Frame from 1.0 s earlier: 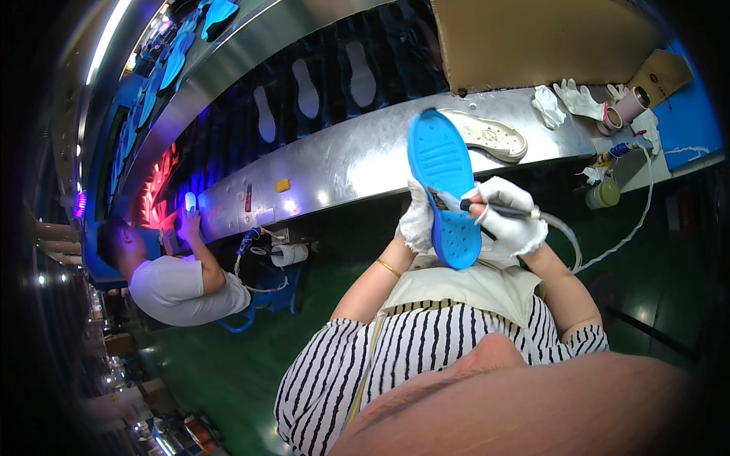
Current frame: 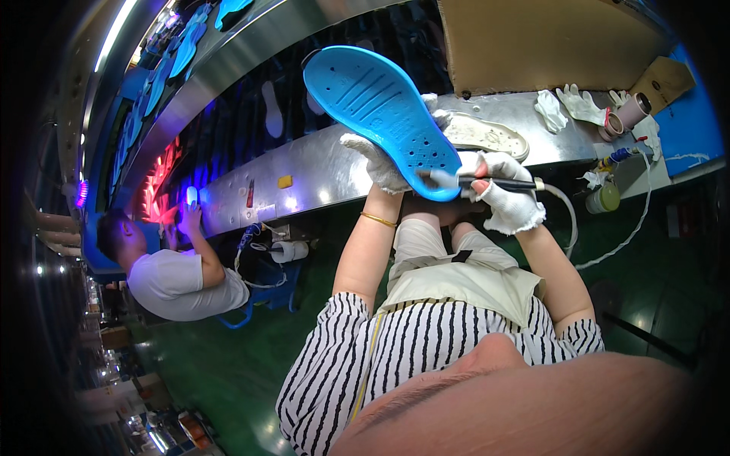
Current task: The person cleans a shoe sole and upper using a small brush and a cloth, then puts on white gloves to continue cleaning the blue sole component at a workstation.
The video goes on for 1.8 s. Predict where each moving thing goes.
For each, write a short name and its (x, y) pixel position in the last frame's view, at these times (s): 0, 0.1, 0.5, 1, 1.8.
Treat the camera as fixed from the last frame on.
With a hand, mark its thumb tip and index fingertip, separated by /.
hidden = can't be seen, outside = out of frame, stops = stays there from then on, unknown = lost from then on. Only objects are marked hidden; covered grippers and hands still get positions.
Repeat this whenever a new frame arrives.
blue shoe sole: (384, 119) (397, 115) (444, 117) (443, 136) (419, 160)
small brush with attached hose: (479, 182) (479, 179) (483, 178) (491, 176) (495, 153)
left hand: (336, 147)/(411, 91) (348, 139)/(429, 96) (409, 99)/(457, 106) (443, 97)/(454, 116) (394, 130)/(436, 134)
right hand: (476, 188)/(479, 180) (475, 188)/(479, 180) (476, 190)/(471, 180) (476, 190)/(471, 181) (489, 157)/(493, 141)

